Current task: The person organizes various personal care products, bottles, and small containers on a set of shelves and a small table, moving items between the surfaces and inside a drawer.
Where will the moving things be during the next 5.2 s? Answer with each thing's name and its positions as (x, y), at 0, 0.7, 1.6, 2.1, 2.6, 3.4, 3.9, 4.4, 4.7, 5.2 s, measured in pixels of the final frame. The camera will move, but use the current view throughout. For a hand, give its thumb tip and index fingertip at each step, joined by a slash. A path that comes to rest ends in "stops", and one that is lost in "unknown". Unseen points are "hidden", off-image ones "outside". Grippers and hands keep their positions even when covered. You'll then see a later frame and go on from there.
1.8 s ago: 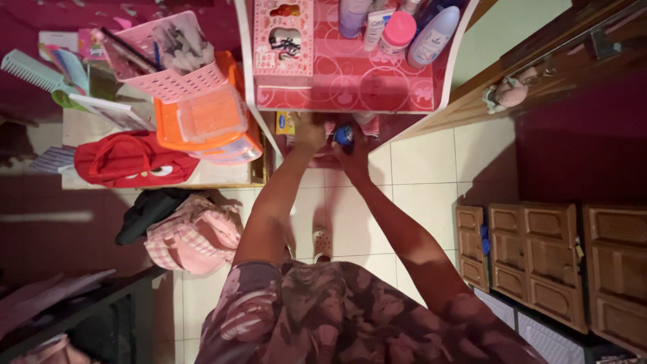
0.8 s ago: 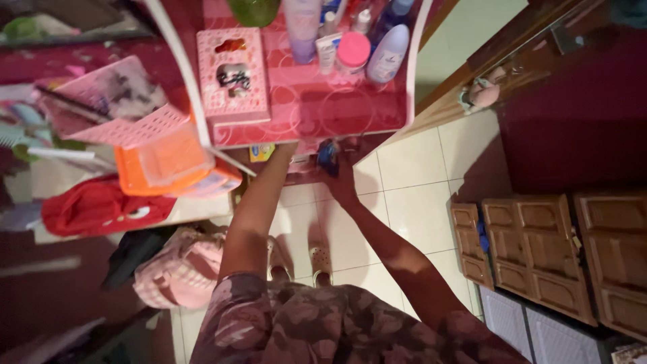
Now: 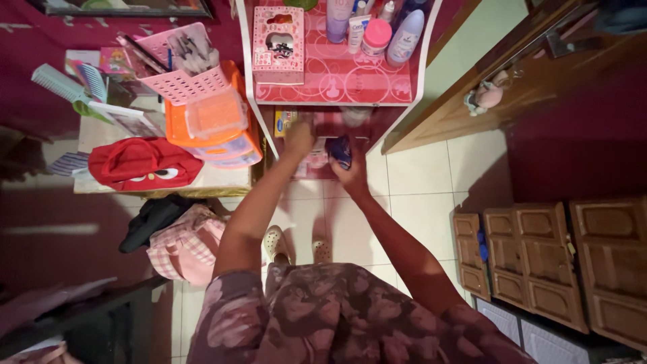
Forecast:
blue pomade jar: (341, 152) (322, 160) (341, 92) (355, 85) (351, 78) stops
pink perforated organizer basket: (177, 66) (177, 66) (177, 66) (177, 66) (177, 66) (205, 55) (239, 123) (283, 152) (307, 168) (309, 129)
left hand: (314, 133)/(314, 122) (324, 148)/(327, 138) (324, 106)/(318, 87) (357, 92)/(354, 71) (211, 76)/(179, 60) (164, 66)/(170, 55) (199, 126)/(190, 103) (251, 158)/(247, 150) (290, 171)/(277, 158) (307, 134)/(299, 126)
right hand: (331, 160)/(348, 136) (338, 153)/(341, 132) (359, 87)/(369, 76) (368, 99)/(376, 79) (258, 94)/(257, 77) (244, 84)/(257, 47) (284, 145)/(296, 116) (317, 161)/(328, 139) (329, 168)/(335, 150) (340, 116)/(353, 103)

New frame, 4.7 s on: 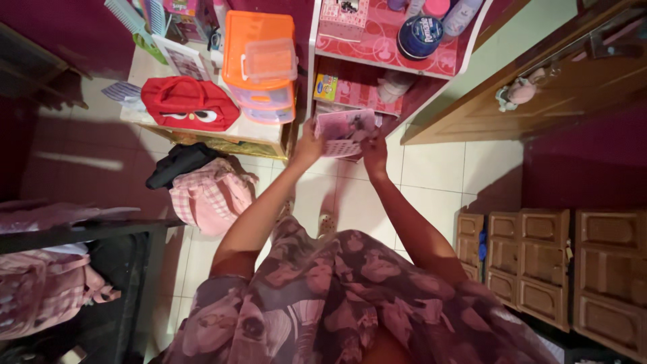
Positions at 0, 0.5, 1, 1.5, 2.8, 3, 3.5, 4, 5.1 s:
pink perforated organizer basket: (344, 132) (352, 94) (355, 92) (386, 99) (380, 89) (380, 89) (380, 89) (380, 89) (385, 104)
clear plastic box: (269, 61) (269, 61) (269, 61) (269, 61) (255, 59) (289, 90) (340, 102) (341, 86) (355, 91)
left hand: (324, 135)/(312, 120) (345, 101)/(338, 93) (343, 98)/(330, 81) (370, 92)/(368, 82) (253, 99)/(245, 91) (279, 113)/(273, 101) (333, 116)/(321, 106) (334, 97)/(325, 96) (342, 77)/(343, 70)
right hand: (361, 137)/(370, 121) (381, 88)/(395, 78) (403, 62)/(411, 51) (402, 106)/(405, 96) (292, 98)/(295, 87) (319, 118)/(322, 111) (364, 114)/(364, 96) (379, 101)/(390, 79) (388, 114)/(391, 115)

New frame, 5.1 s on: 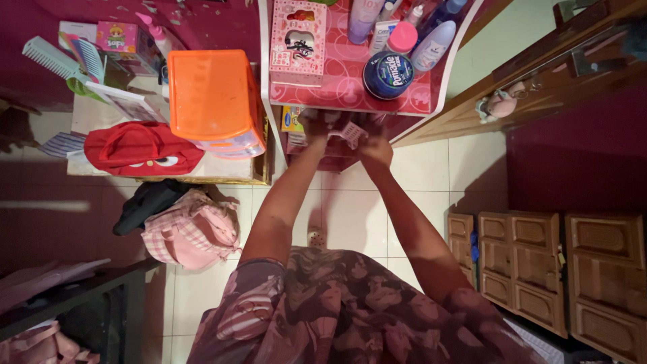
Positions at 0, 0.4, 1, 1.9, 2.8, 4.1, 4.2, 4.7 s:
pink perforated organizer basket: (356, 129) (366, 130) (368, 129) (372, 122) (366, 113) stops
red cartoon-face bag: (142, 150) (142, 150) (142, 150) (142, 150) (142, 150) (161, 139) (168, 140) (168, 118)
left hand: (310, 102)/(312, 93) (330, 125)/(311, 122) (342, 139)/(326, 119) (364, 136)/(361, 120) (320, 138)/(320, 129) (158, 137)/(152, 131) (157, 143)/(153, 134) (162, 134)/(137, 98)
right hand: (362, 136)/(365, 137) (375, 139)/(375, 129) (379, 135)/(379, 127) (371, 131)/(376, 115) (350, 130)/(350, 120) (226, 167)/(221, 150) (217, 162)/(219, 134) (209, 121)/(204, 104)

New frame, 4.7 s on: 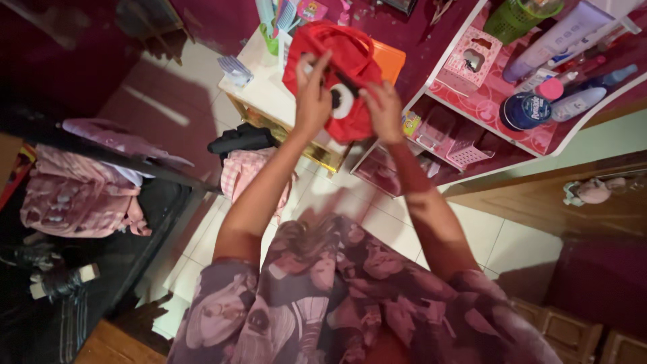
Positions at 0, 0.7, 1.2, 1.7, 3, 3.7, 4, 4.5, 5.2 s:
red cartoon-face bag: (336, 79) (363, 66) (366, 70) (362, 64) stops
blue and white striped pouch: (235, 70) (235, 70) (235, 70) (235, 70) (235, 70) (211, 78) (216, 84) (239, 108) (327, 108)
left hand: (322, 89)/(328, 54) (348, 62)/(346, 58) (353, 65)/(353, 59) (347, 70)/(357, 50) (245, 115)/(248, 110) (222, 115)/(225, 111) (224, 113)/(230, 114) (242, 117)/(252, 121) (303, 105)/(323, 107)
right hand: (362, 95)/(364, 81) (395, 93)/(399, 77) (400, 87)/(404, 71) (394, 87)/(404, 63) (240, 120)/(240, 113) (237, 106)/(230, 96) (238, 108)/(236, 98) (257, 123)/(253, 115) (345, 112)/(345, 110)

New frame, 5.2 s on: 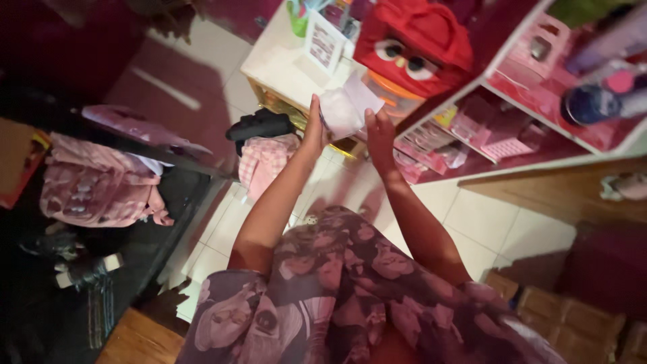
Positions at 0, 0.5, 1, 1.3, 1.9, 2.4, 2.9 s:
blue and white striped pouch: (347, 107) (408, 129) (456, 143) (445, 151) (431, 163) (444, 162) (495, 122)
left hand: (315, 100)/(335, 101) (395, 124)/(395, 115) (423, 144)/(425, 143) (428, 145)/(433, 145) (423, 143)/(426, 147) (444, 156)/(441, 148) (477, 116)/(477, 96)
right hand: (367, 112)/(365, 109) (413, 153)/(415, 142) (451, 171)/(449, 155) (447, 172)/(446, 170) (481, 171)/(490, 162) (452, 175)/(467, 164) (498, 150)/(518, 144)

